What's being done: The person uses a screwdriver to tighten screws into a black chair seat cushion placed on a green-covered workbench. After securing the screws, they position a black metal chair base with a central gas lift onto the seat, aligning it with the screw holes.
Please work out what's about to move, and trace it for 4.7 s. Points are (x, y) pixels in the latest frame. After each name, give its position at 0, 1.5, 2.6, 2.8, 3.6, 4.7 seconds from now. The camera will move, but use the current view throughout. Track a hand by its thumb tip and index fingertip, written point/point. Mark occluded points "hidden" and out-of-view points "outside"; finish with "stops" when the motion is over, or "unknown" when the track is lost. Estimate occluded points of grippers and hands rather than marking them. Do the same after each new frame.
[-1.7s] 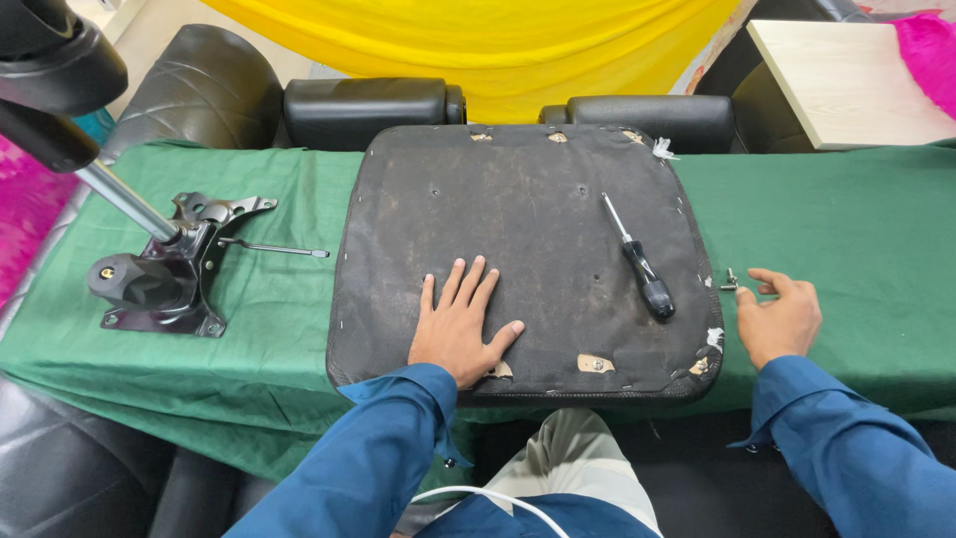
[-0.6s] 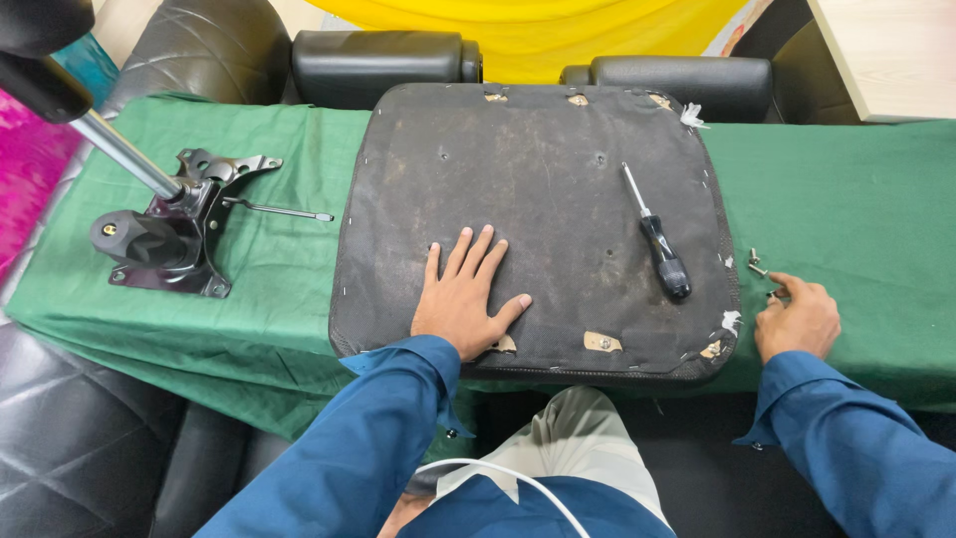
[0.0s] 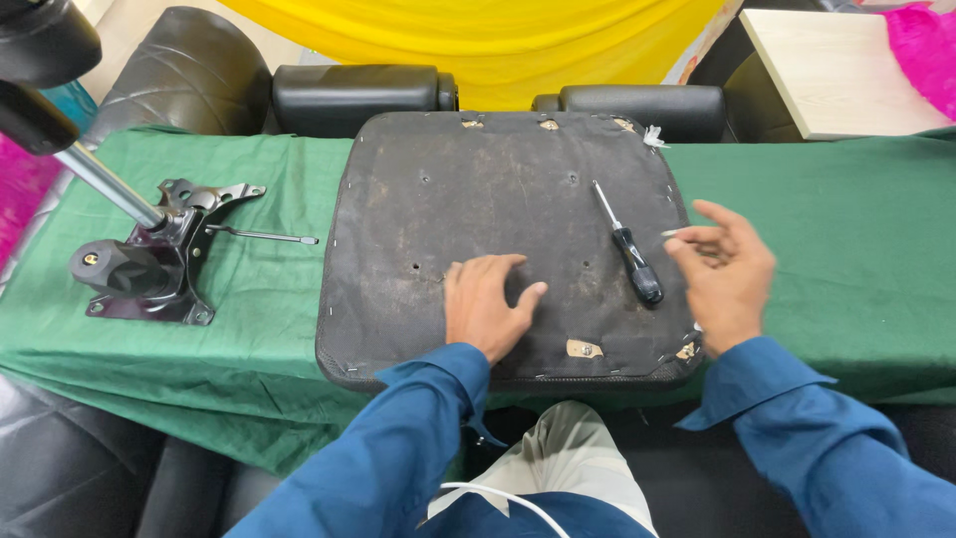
black-handled screwdriver: (629, 248) (624, 244) (580, 232) (527, 277) (508, 300) (493, 302)
small silver screw: (671, 235) (473, 324) (481, 344) stops
left hand: (542, 287)/(520, 258) (478, 333)/(476, 316) (488, 354)/(481, 343) stops
right hand: (672, 248)/(698, 208) (627, 269)/(637, 242) (605, 202)/(632, 156) (533, 254)/(545, 199) (498, 289)/(504, 220) (501, 287)/(485, 225)

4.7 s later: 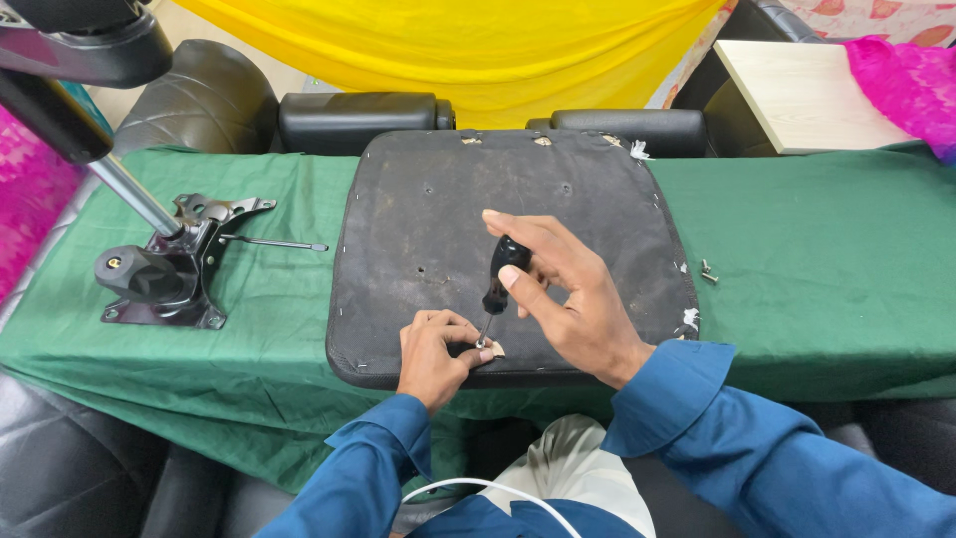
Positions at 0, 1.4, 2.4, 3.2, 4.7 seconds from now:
right hand: (506, 278)/(490, 221) (515, 279)/(490, 230) (502, 287)/(481, 243) (511, 291)/(482, 242) (510, 281)/(491, 231)

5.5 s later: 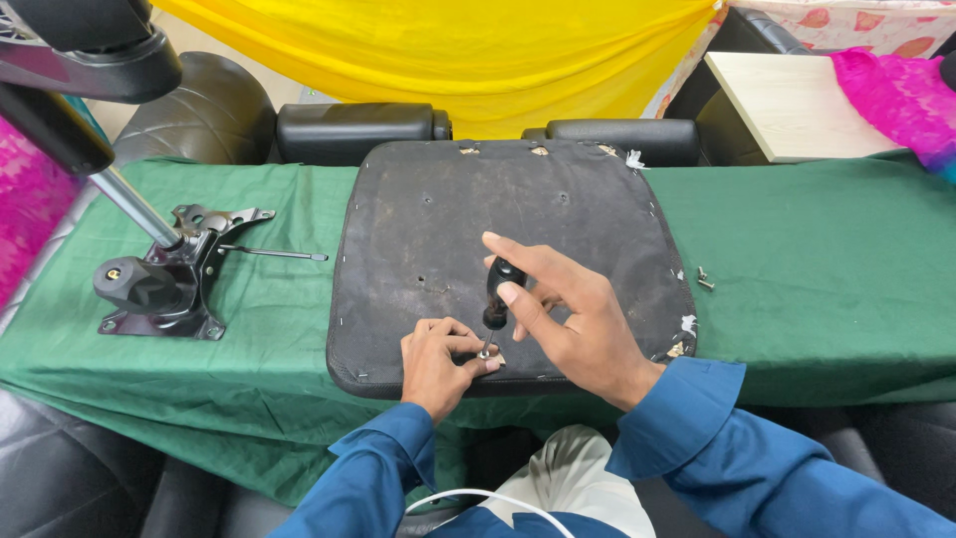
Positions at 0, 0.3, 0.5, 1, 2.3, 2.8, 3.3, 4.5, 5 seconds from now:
right hand: (507, 296)/(489, 240) (510, 290)/(496, 238) (518, 296)/(498, 235) (517, 297)/(495, 241) (509, 294)/(488, 238) (518, 296)/(494, 239) (520, 282)/(495, 233) (513, 289)/(494, 243) (508, 295)/(492, 240)

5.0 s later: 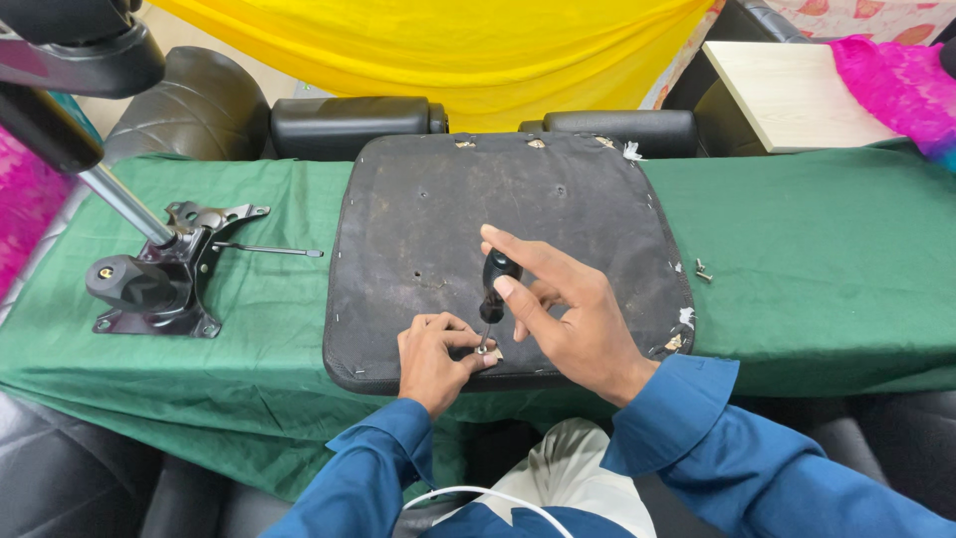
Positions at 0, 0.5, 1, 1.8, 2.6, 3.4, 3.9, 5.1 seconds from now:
left hand: (495, 361)/(488, 345) (496, 360)/(490, 344) (495, 360)/(489, 344) (497, 360)/(489, 344) (497, 365)/(489, 339) (463, 343)/(443, 302) (460, 337)/(437, 295) (461, 334)/(438, 285)
right hand: (503, 291)/(486, 236) (515, 297)/(492, 226) (528, 289)/(496, 234) (509, 282)/(488, 244) (512, 289)/(492, 241) (498, 286)/(474, 246) (510, 277)/(483, 242) (499, 279)/(488, 247)

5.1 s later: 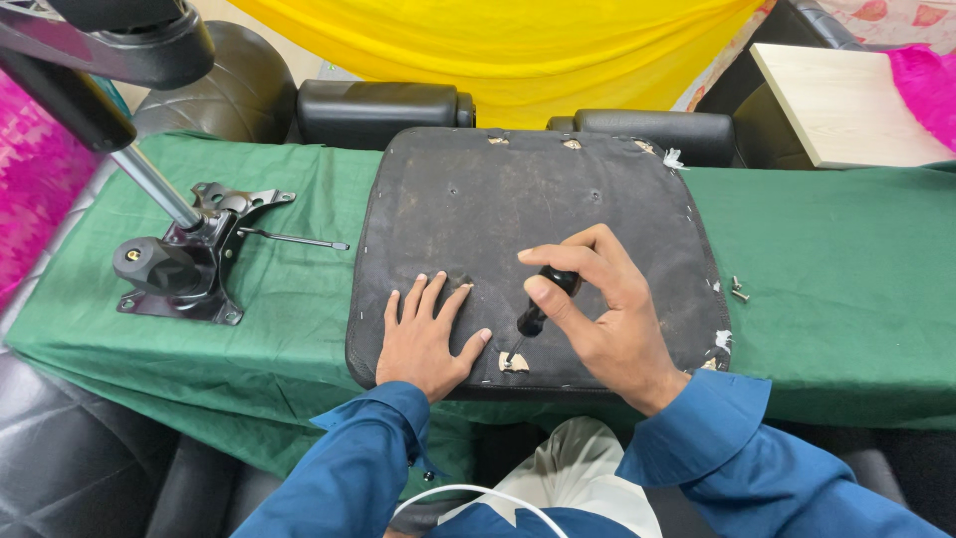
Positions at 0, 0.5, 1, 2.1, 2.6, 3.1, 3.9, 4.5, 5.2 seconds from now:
left hand: (484, 335)/(463, 284) (484, 333)/(462, 284) (483, 333)/(462, 283) (482, 333)/(461, 284) (482, 334)/(460, 285) (494, 334)/(464, 291) (504, 345)/(478, 292) stops
right hand: (536, 287)/(526, 253) (536, 290)/(527, 255) (545, 298)/(528, 253) (537, 307)/(521, 272) (542, 304)/(528, 261) (552, 296)/(534, 253) (552, 300)/(531, 245) (552, 299)/(534, 243) (534, 302)/(526, 257)

